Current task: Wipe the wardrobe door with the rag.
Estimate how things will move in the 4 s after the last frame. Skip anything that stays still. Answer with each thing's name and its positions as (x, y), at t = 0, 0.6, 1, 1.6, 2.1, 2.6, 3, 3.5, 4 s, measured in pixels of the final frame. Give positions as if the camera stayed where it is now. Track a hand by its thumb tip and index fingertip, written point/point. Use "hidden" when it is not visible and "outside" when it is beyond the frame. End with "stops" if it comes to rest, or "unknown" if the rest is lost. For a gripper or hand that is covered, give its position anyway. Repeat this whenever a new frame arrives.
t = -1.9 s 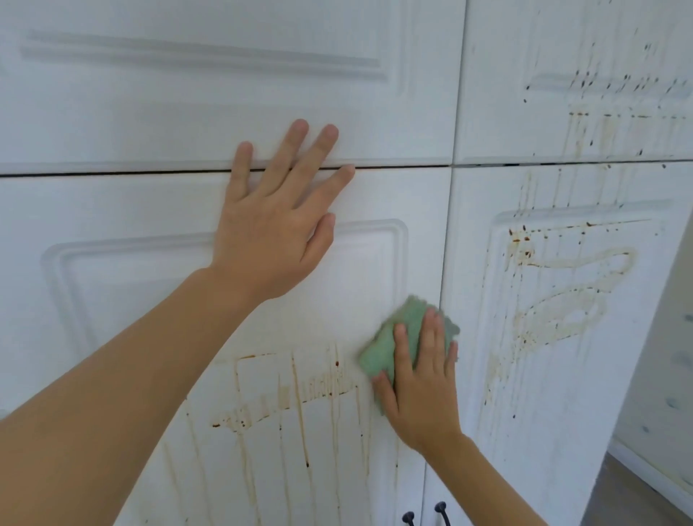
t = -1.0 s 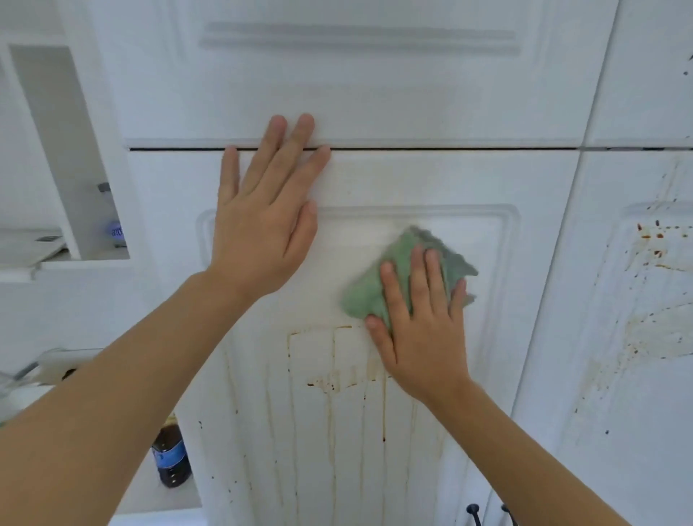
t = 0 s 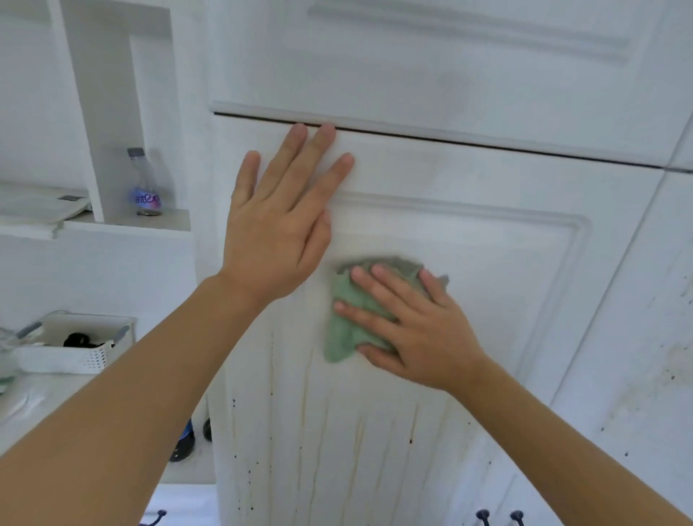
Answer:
green cleaning rag: (368, 302) (337, 318) (306, 330) (283, 349) (352, 231) (390, 348) (423, 410) (503, 346) (515, 289)
left hand: (319, 196)/(340, 147) (303, 207)/(321, 159) (262, 220)/(277, 167) (233, 230)/(236, 171) (250, 222)/(247, 161) (379, 247)/(402, 195) (408, 241)/(433, 198) (455, 254)/(481, 223) (444, 259)/(471, 225)
right hand: (356, 334)/(337, 291) (329, 348)/(304, 306) (295, 360)/(279, 314) (269, 377)/(263, 330) (335, 260)/(329, 205) (388, 367)/(365, 334) (421, 422)/(403, 390) (474, 354)/(498, 313) (478, 303)/(520, 262)

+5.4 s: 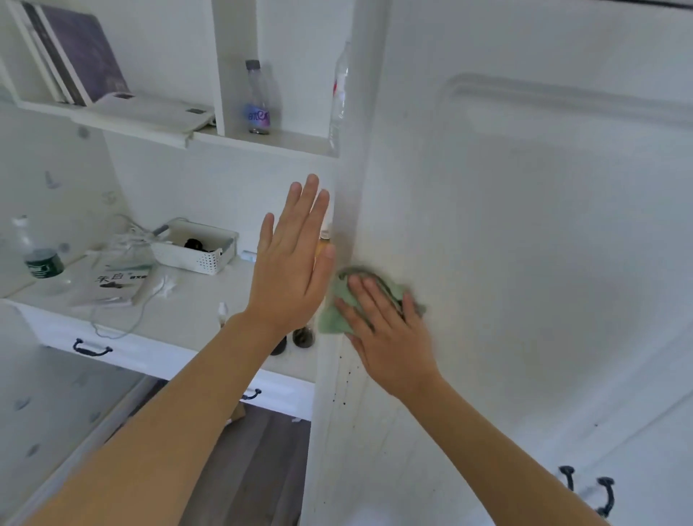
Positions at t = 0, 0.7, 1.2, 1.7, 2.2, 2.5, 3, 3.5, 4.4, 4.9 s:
green cleaning rag: (363, 302) (363, 312) (337, 409) (453, 138) (504, 160) (432, 322) (538, 269) (677, 238) (568, 403) (654, 324)
left hand: (326, 238)/(319, 186) (332, 290)/(328, 245) (334, 307)/(327, 265) (357, 221)/(350, 174) (406, 205)/(410, 140) (449, 224)/(466, 165) (492, 202)/(510, 142) (590, 219)/(617, 169) (593, 303)/(641, 266) (592, 309)/(638, 270)
right hand: (350, 326)/(339, 289) (336, 341)/(329, 305) (366, 426)/(317, 405) (421, 174)/(445, 104) (469, 203)/(501, 134) (425, 339)/(415, 297) (499, 296)/(526, 250) (633, 260)/outside (554, 409)/(566, 379) (628, 355)/(662, 311)

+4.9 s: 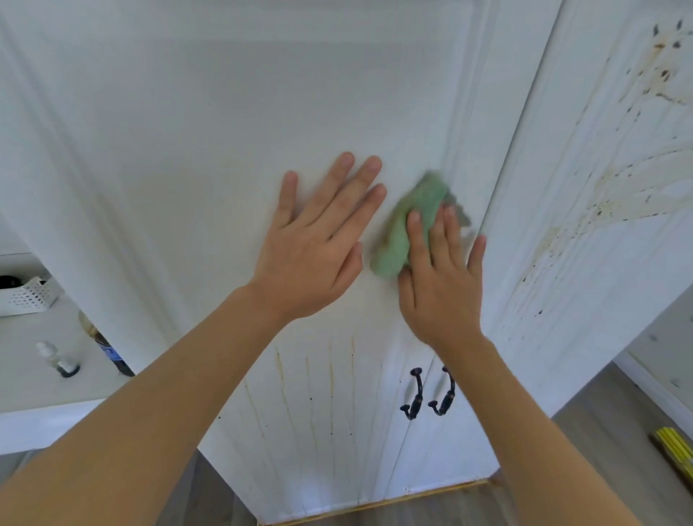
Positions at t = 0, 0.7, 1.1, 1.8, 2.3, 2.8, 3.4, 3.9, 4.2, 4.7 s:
green cleaning rag: (417, 222) (409, 180) (399, 296) (343, 367) (230, 493) (270, 519) (289, 417) (314, 393) (326, 314) (302, 283)
left hand: (351, 225)/(374, 173) (329, 220)/(352, 170) (318, 253)/(332, 225) (332, 328)/(330, 349) (244, 381)/(186, 396) (206, 359)/(203, 391) (233, 392)/(226, 388) (278, 354)/(269, 355) (292, 317)/(296, 291) (270, 289)/(269, 280)
right hand: (407, 259)/(418, 208) (379, 205)/(421, 157) (400, 307)/(380, 289) (349, 326)/(305, 360) (258, 450)/(262, 438) (246, 463)/(248, 450) (314, 376)/(291, 384) (360, 340)/(351, 318) (341, 300)/(343, 279) (315, 272)/(308, 243)

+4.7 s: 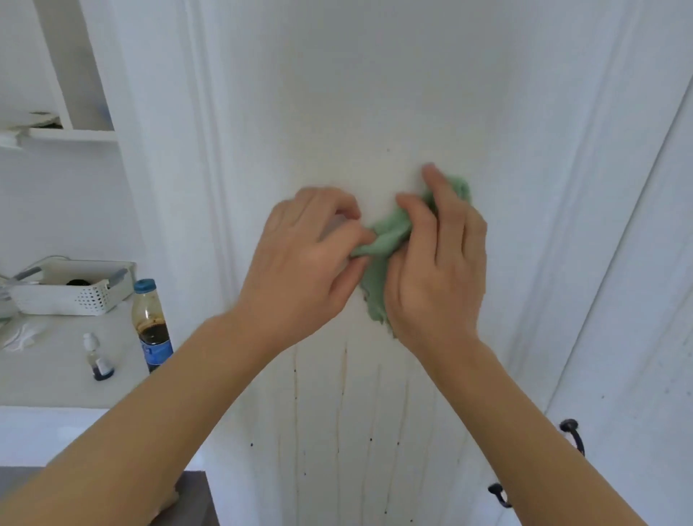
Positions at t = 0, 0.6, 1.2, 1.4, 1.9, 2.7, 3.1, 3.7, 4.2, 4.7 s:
green cleaning rag: (398, 241) (331, 433) (286, 429) (273, 354) (254, 482) (245, 500) (242, 484) (296, 414) (338, 346) (456, 372)
left hand: (360, 243)/(358, 235) (259, 372)/(258, 321) (227, 405)/(216, 356) (196, 418)/(175, 378) (194, 474)/(193, 425) (192, 488)/(196, 439) (193, 472)/(196, 430) (227, 437)/(232, 379) (310, 404)/(302, 345) (349, 389)/(354, 341)
right hand: (422, 219)/(410, 197) (303, 444)/(316, 398) (263, 440)/(258, 400) (237, 365)/(254, 308) (233, 498)/(229, 461) (230, 514)/(214, 483) (220, 494)/(214, 466) (273, 414)/(291, 373) (312, 343)/(327, 293) (448, 372)/(506, 334)

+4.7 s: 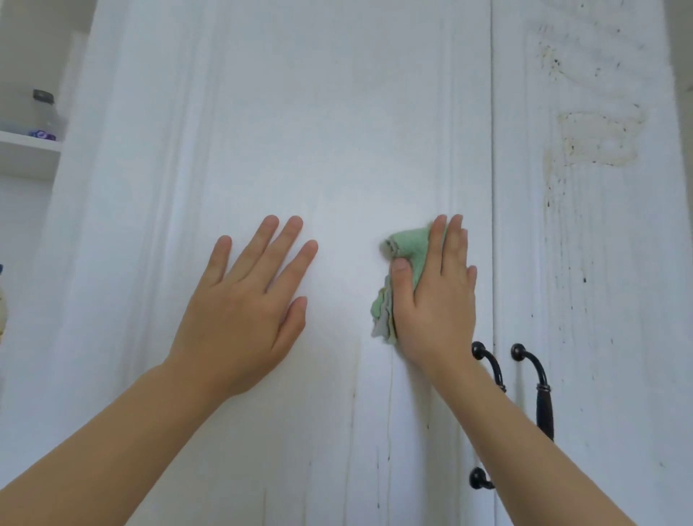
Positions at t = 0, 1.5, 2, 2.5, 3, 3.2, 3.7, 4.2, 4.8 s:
green cleaning rag: (409, 271) (338, 448) (341, 281) (289, 413) outside outside outside (409, 478) outside
left hand: (297, 290)/(302, 242) (290, 309)/(293, 260) (227, 351)/(226, 289) (194, 386)/(210, 318) (166, 461)/(181, 379) (213, 490)/(220, 405) (295, 499)/(308, 428) outside/(332, 464) outside
right hand: (403, 259)/(443, 212) (305, 455)/(337, 377) (314, 267)/(364, 219) (256, 419)/(277, 328) outside outside outside (393, 475)/(432, 408) outside/(444, 458)

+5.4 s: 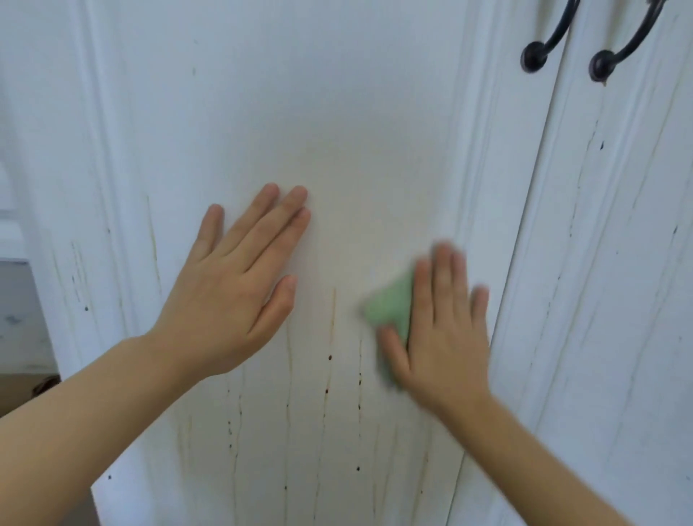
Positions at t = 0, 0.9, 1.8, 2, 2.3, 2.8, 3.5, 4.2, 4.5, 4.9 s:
green cleaning rag: (406, 314) (279, 71) (163, 274) (153, 235) (73, 186) (96, 299) (128, 490) (116, 514) (91, 415) outside
left hand: (289, 266)/(299, 203) (69, 149)/(58, 64) (26, 197)/(27, 128) outside/(5, 143) outside/(3, 215) outside/(35, 331) (40, 500)/(94, 462) outside/(91, 506) (36, 522)/(79, 499) outside/(37, 524)
right hand: (385, 310)/(427, 245) (241, 42)/outside (134, 294)/(107, 220) (121, 245)/(93, 161) (27, 186)/(40, 94) (59, 305)/(33, 233) (110, 519)/(73, 476) (115, 498)/(91, 472) (87, 405)/(93, 409) outside

